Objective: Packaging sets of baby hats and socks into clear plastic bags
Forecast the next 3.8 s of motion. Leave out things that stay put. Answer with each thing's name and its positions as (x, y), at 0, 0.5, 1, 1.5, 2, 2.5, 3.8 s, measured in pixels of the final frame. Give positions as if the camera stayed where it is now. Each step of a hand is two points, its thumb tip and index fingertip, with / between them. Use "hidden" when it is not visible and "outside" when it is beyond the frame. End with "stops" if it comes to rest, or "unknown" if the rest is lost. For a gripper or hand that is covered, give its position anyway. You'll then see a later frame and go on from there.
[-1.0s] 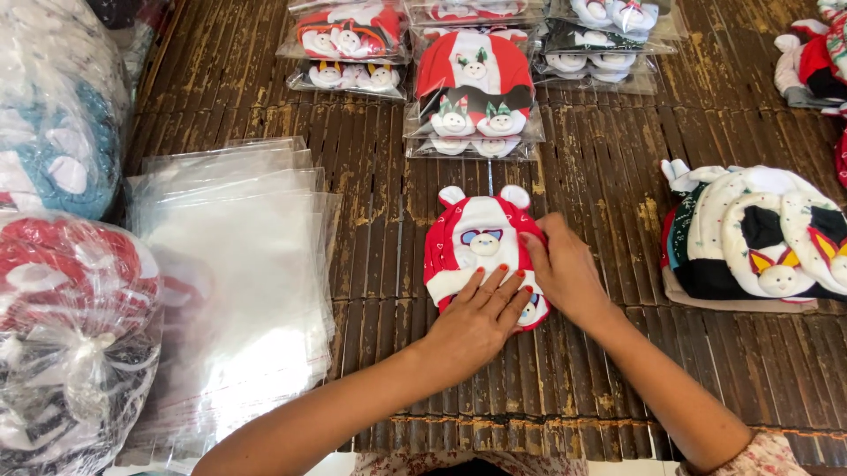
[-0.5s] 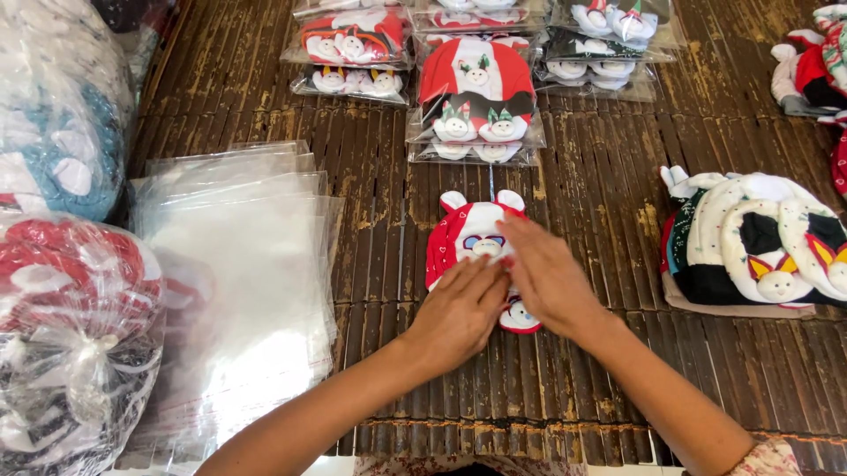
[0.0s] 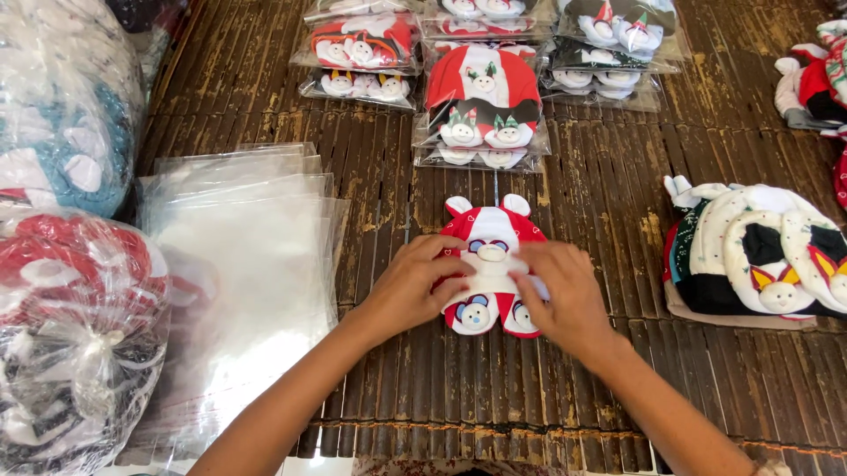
clear plastic bag: (246, 308) (246, 308) (246, 308) (246, 308) (246, 308) (246, 308) (464, 240)
left hand: (457, 286)/(469, 275) (441, 312)/(458, 295) (441, 309)/(460, 293) (455, 305)/(460, 292) (448, 305)/(455, 299) (390, 312)/(408, 288) (458, 290)/(470, 266)
right hand: (513, 279)/(507, 257) (482, 333)/(479, 307) (472, 340)/(469, 319) (535, 282)/(526, 276) (524, 290)/(518, 286) (500, 301)/(493, 265) (509, 237)/(508, 255)

